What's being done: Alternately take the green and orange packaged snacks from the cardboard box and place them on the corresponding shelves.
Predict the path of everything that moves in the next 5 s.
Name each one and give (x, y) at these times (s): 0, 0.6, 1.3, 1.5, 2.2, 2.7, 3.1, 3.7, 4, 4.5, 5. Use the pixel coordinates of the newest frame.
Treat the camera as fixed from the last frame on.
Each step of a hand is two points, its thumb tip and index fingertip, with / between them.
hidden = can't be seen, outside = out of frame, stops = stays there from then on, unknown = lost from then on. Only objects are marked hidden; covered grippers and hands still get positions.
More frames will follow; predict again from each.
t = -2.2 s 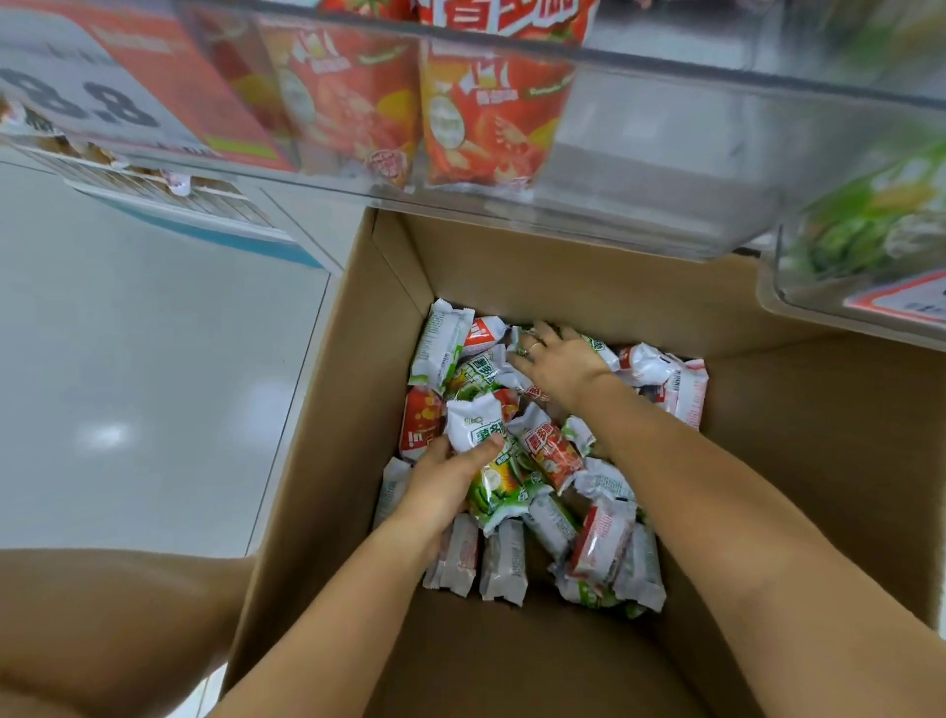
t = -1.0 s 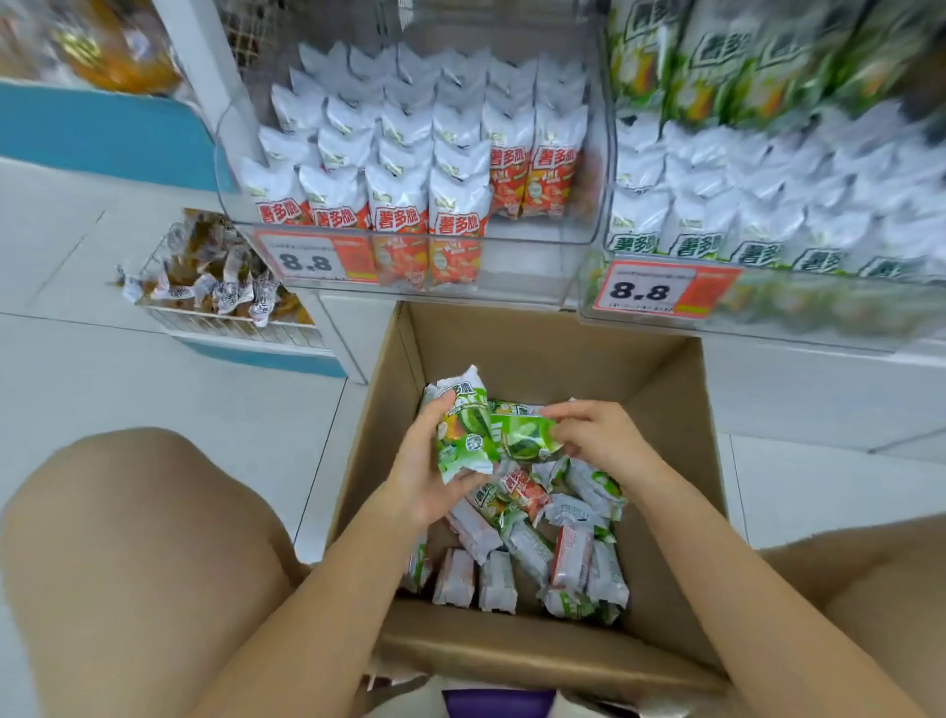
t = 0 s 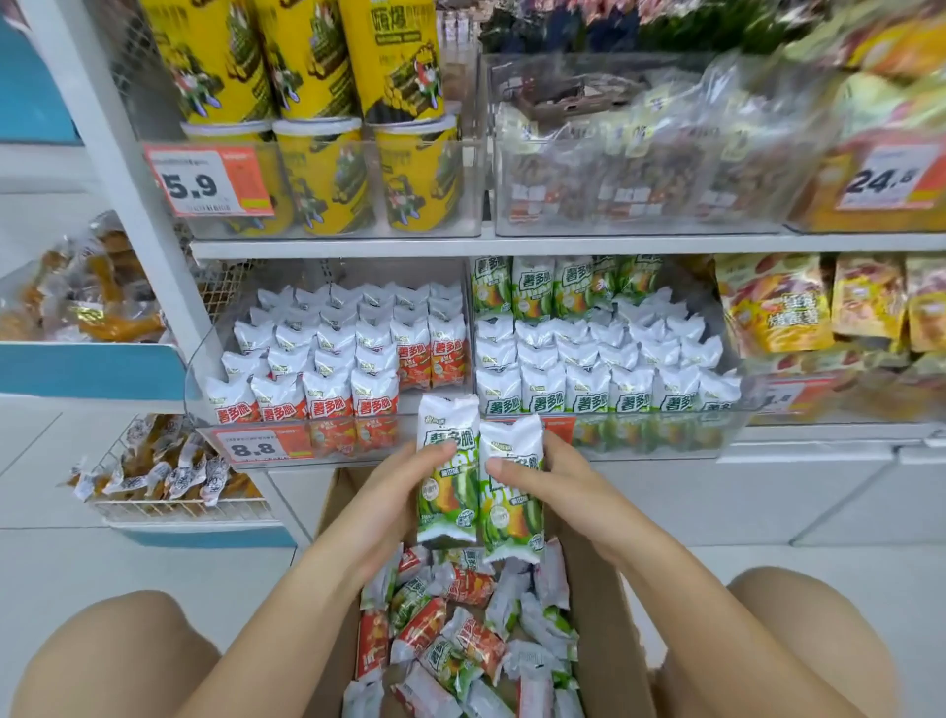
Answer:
green and white snack packet: (448, 471) (524, 319) (540, 302) (539, 300) (653, 303) (669, 278) (650, 281) stops
green and white snack packet: (511, 489) (656, 313) (618, 294) (606, 299) (610, 287) stops
left hand: (467, 443)/(476, 436) (543, 331)/(509, 312) (556, 335)/(531, 296) (557, 332)/(524, 291) (624, 327)/(597, 307) (508, 341)/(486, 314) (509, 345)/(490, 321) (506, 345)/(490, 321) (506, 346)/(490, 321) (501, 353)/(491, 330) (493, 375)/(487, 337)
right hand: (483, 459)/(486, 429) (650, 302)/(665, 287) (607, 285)/(621, 288) (597, 280)/(620, 287) (622, 338)/(651, 323) (652, 287)/(681, 285) (635, 291)/(666, 291) (646, 271)/(672, 276) (683, 253)/(675, 270) (633, 281)/(665, 269) (596, 374)/(602, 343)

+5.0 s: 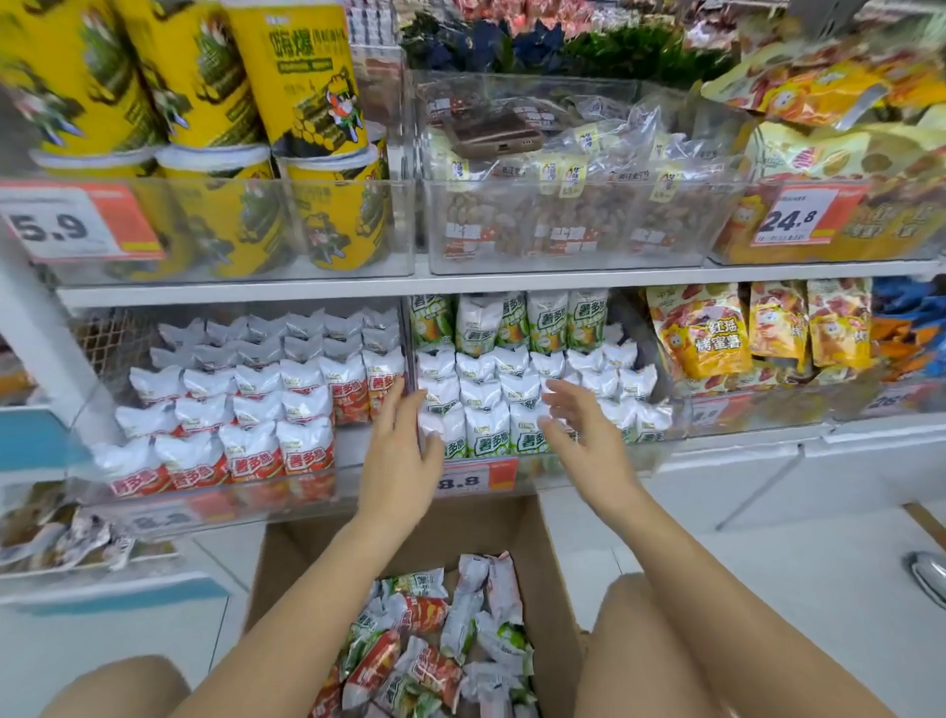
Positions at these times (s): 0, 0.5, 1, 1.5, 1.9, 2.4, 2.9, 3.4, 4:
orange and white snack packet: hidden outside outside outside outside (414, 694) (426, 660) (457, 658) (466, 657)
left hand: (433, 425)/(424, 383) (372, 664)/(376, 669) outside outside outside (394, 681)/(391, 681) (412, 672)/(414, 676) (413, 613)/(392, 589) (422, 622)/(404, 597)
right hand: (539, 419)/(543, 385) (458, 654)/(461, 646) (485, 713)/(495, 699) outside outside/(459, 712) (431, 668)/(432, 680) (415, 646)/(438, 622) (442, 642)/(467, 611) (456, 638)/(477, 620)

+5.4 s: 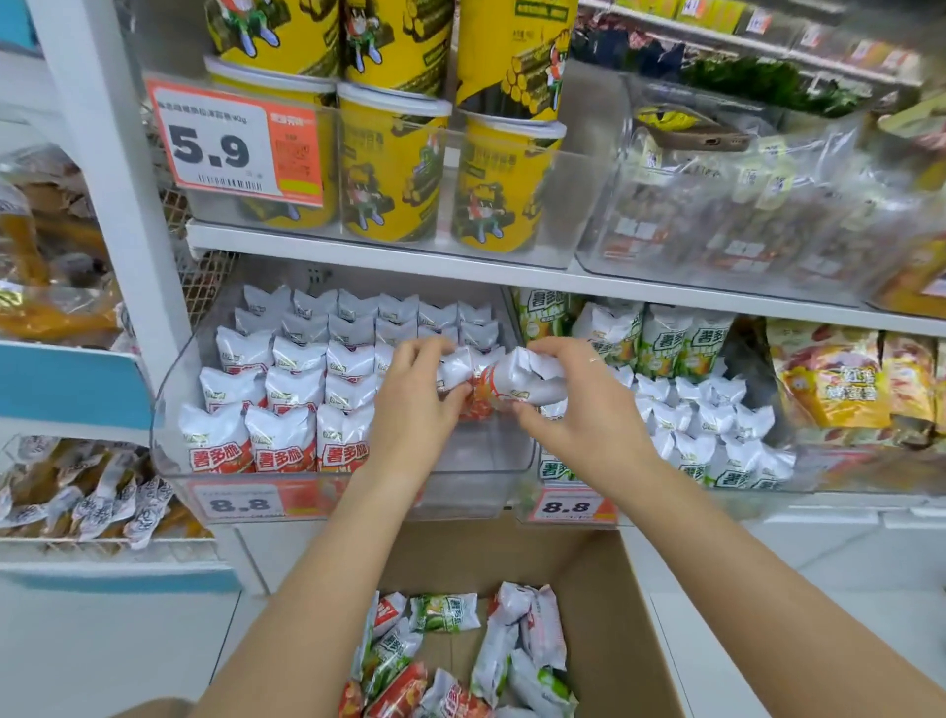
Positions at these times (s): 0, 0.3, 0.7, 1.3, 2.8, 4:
orange and white snack packet: (520, 379) (486, 383) (478, 414) (482, 424) stops
orange and white snack packet: (461, 373) (454, 369) (455, 396) (443, 426) stops
green and white snack packet: hidden hidden hidden hidden outside (447, 646)
left hand: (466, 386)/(454, 349) (455, 383)/(449, 348) (445, 397)/(446, 385) (444, 412)/(430, 349) outside (464, 680)/(434, 631)
right hand: (514, 401)/(524, 344) (482, 393)/(491, 350) (498, 424)/(500, 402) (503, 452)/(497, 421) outside (481, 620)/(510, 577)

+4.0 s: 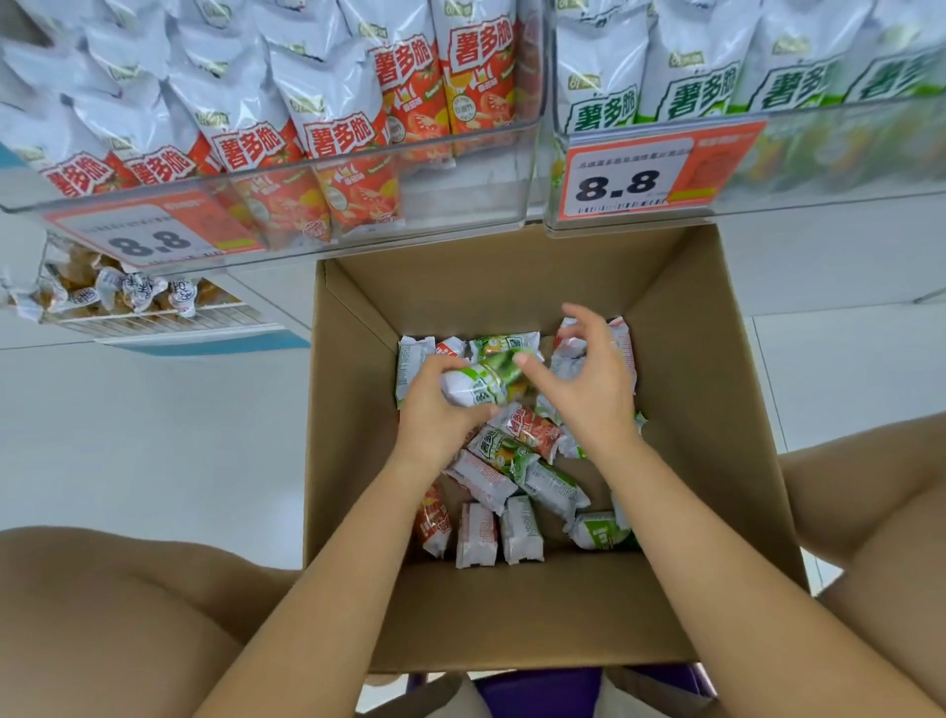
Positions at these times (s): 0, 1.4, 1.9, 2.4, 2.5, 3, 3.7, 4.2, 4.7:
green and white snack packet: (485, 380) (533, 402) (536, 384) (675, 280) (758, 216) outside outside outside outside
green and white snack packet: (412, 366) (437, 352) (479, 383) (544, 309) (620, 177) outside outside outside outside
left hand: (503, 409)/(468, 368) (440, 398)/(448, 373) (491, 386)/(497, 368) (608, 251)/(601, 211) (715, 126)/(679, 102) outside outside outside outside
right hand: (513, 354)/(554, 307) (516, 399)/(533, 389) (509, 376)/(518, 364) (604, 288)/(639, 209) (678, 211)/(719, 124) unknown

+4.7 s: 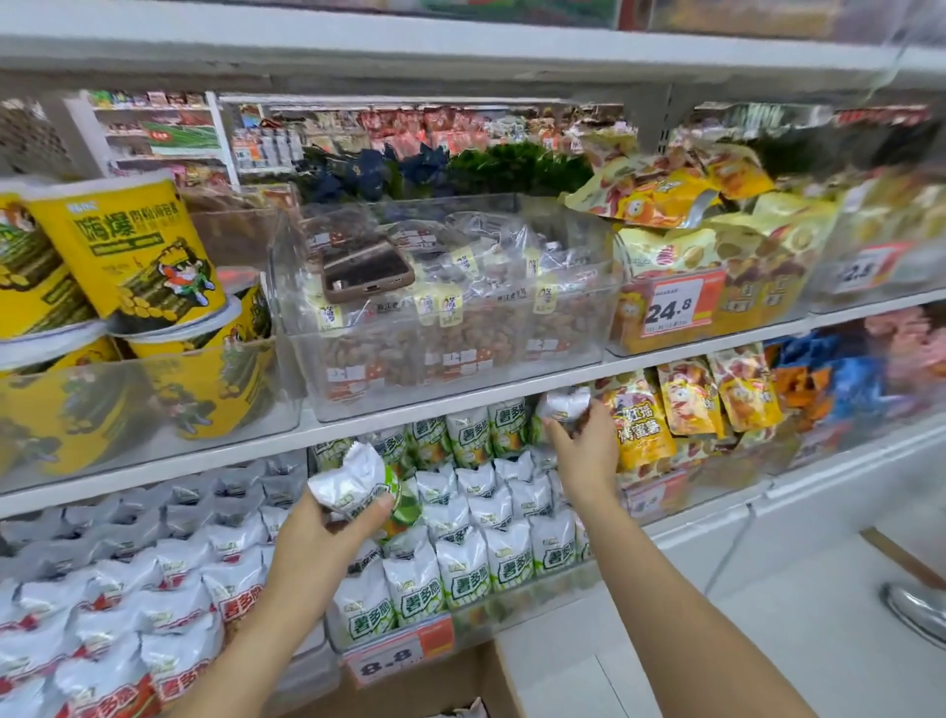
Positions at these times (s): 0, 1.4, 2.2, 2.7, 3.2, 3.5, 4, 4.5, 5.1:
green and white snack packet: (562, 413) (542, 416) stops
green and white snack packet: (365, 489) (342, 470) (335, 481) (335, 481) (335, 481) (346, 463) stops
left hand: (392, 497)/(370, 473) (367, 469)/(309, 461) (441, 456)/(416, 406) (448, 466)/(418, 410) (413, 524)/(401, 461) (371, 494)/(345, 438) (284, 583)/(286, 515) outside outside
right hand: (548, 414)/(576, 403) (463, 545)/(471, 498) (524, 481)/(543, 436) (495, 470)/(493, 454) (453, 473)/(470, 423) (459, 493)/(481, 448) (400, 640)/(403, 590) outside outside

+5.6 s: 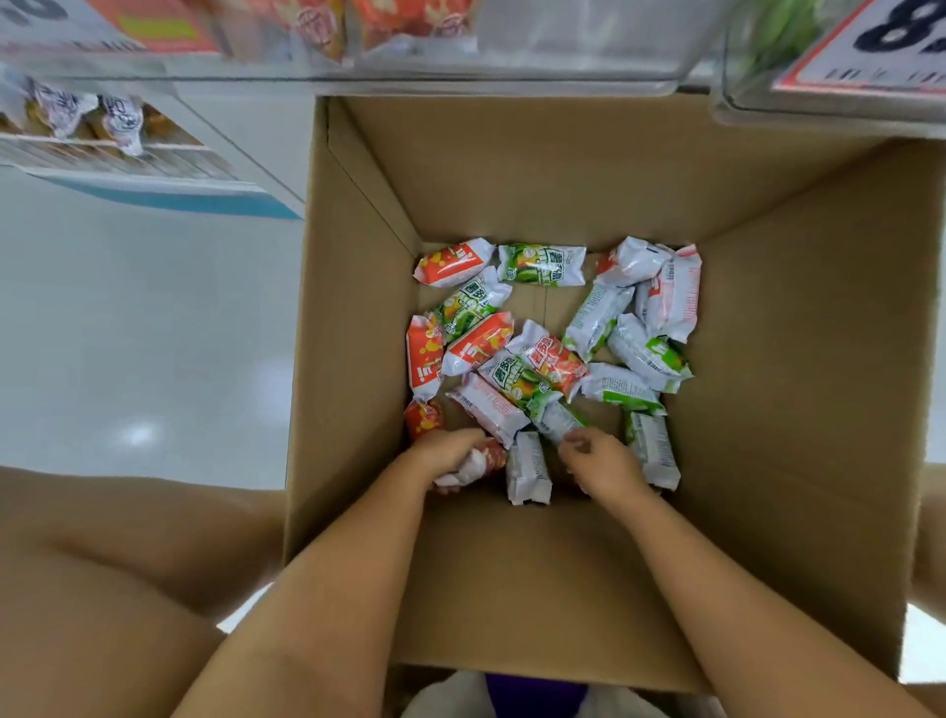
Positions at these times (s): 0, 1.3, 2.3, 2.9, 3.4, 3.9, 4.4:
orange and white snack packet: (471, 465) (560, 402) (662, 380) (696, 466) hidden outside outside
orange and white snack packet: (479, 342) (493, 333) (545, 364) (550, 326) hidden outside outside
left hand: (483, 435)/(470, 463) (469, 345)/(468, 324) (528, 361)/(527, 346) (554, 422)/(498, 341) unknown
right hand: (557, 449)/(562, 438) (560, 392)/(562, 385) (672, 383)/(672, 359) (719, 552)/(703, 408) unknown

